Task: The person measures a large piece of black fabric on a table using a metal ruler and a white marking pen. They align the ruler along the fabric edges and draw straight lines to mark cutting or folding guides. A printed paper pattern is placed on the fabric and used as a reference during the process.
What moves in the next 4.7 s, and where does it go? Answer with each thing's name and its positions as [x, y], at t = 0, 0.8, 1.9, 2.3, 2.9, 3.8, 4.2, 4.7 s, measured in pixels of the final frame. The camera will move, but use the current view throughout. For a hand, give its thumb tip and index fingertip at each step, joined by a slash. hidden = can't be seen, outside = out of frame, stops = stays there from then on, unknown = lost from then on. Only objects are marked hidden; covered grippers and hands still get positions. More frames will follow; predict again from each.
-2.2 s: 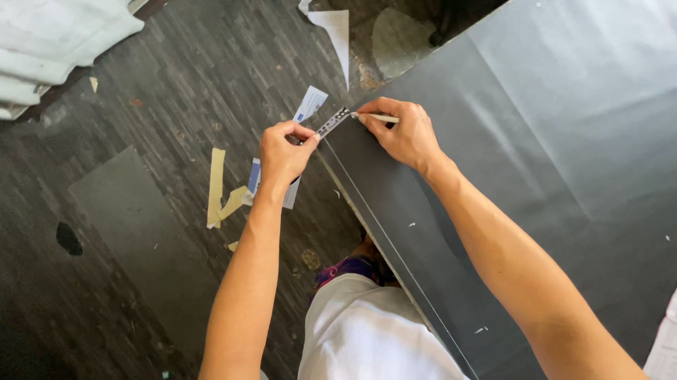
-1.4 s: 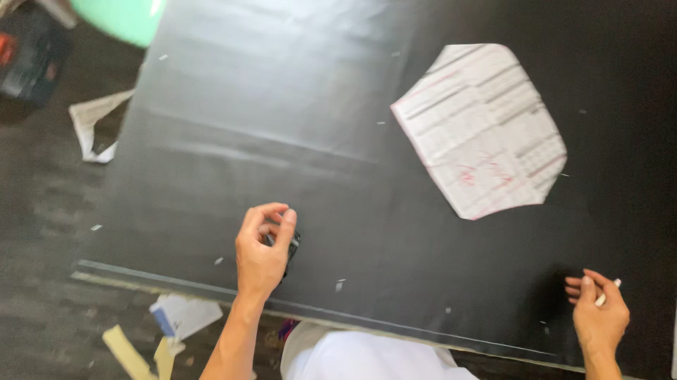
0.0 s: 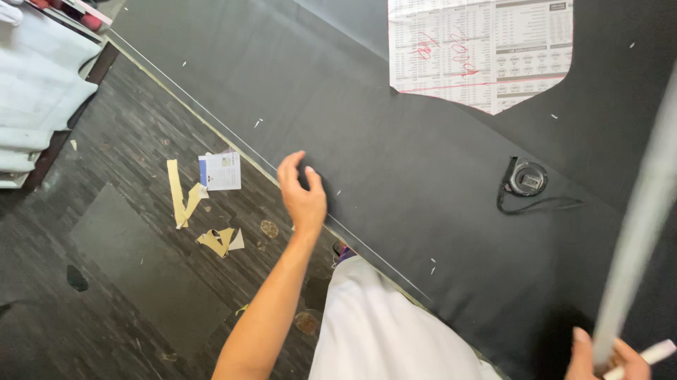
black tape measure: [527, 178] [527, 178] [527, 178] [572, 124] hidden hidden outside outside
white marking pen: [641, 360] [510, 310] outside outside [421, 329] [384, 310] [389, 305] [392, 303]
long metal ruler: [647, 201] [370, 133] [576, 191] [596, 198] [491, 187] [461, 191] [485, 168] [493, 160]
left hand: [309, 167]/[300, 151] [324, 130]/[298, 106] [504, 196]/[566, 142] [581, 135]/[564, 112] [511, 145]/[530, 115] [493, 168]/[517, 131] [502, 164]/[527, 125] [506, 162]/[533, 121]
right hand: [575, 328]/[594, 333] [469, 308]/[480, 298] [497, 345]/[508, 347] [488, 354]/[505, 361] [399, 299]/[417, 302] [368, 285]/[389, 288] [373, 282]/[393, 285] [376, 279]/[395, 283]

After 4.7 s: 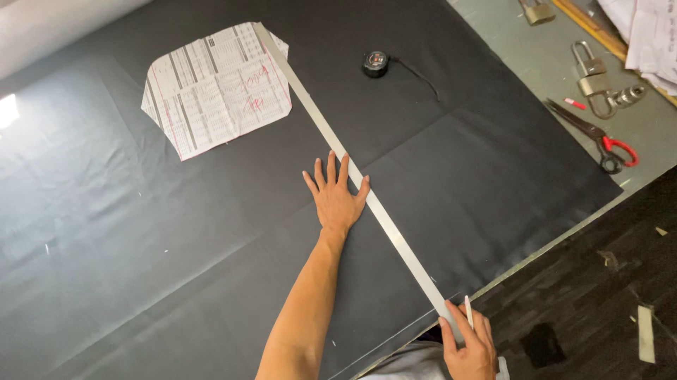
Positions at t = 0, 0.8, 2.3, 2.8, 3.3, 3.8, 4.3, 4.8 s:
white marking pen: [469, 313] [466, 312] [477, 314] [479, 309] [478, 307] [479, 307] [480, 307] [434, 241]
long metal ruler: [363, 188] [368, 195] [379, 201] [374, 194] [382, 201] [381, 204] [366, 183] [369, 189]
left hand: [368, 180]/[345, 155] [368, 179]/[349, 156] [373, 180]/[354, 157] [384, 187]/[352, 155] [391, 225]/[355, 158] stops
right hand: [441, 320]/[448, 302] [437, 320]/[445, 302] [447, 322]/[454, 306] [449, 318]/[455, 301] [448, 318]/[455, 301] [448, 318]/[454, 301] [456, 318]/[459, 299] [444, 258]/[436, 230]

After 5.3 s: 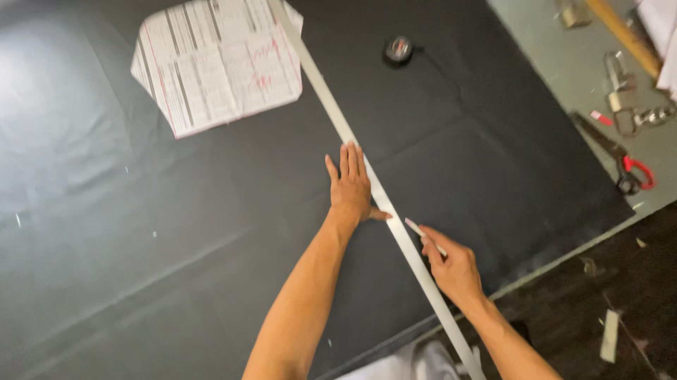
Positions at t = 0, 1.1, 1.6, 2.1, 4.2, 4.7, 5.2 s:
white marking pen: [425, 236] [382, 156] [508, 317] [544, 342] hidden hidden hidden
long metal ruler: [376, 190] [388, 186] [390, 189] [410, 200] [240, 263] [248, 257] [228, 267]
left hand: [389, 225]/[355, 151] [403, 226]/[369, 152] [406, 227]/[370, 156] [413, 196]/[369, 173] [122, 318]/[87, 328] unknown
right hand: [426, 241]/[422, 225] [388, 160]/[384, 152] [507, 332]/[494, 321] [544, 337]/[536, 331] unknown

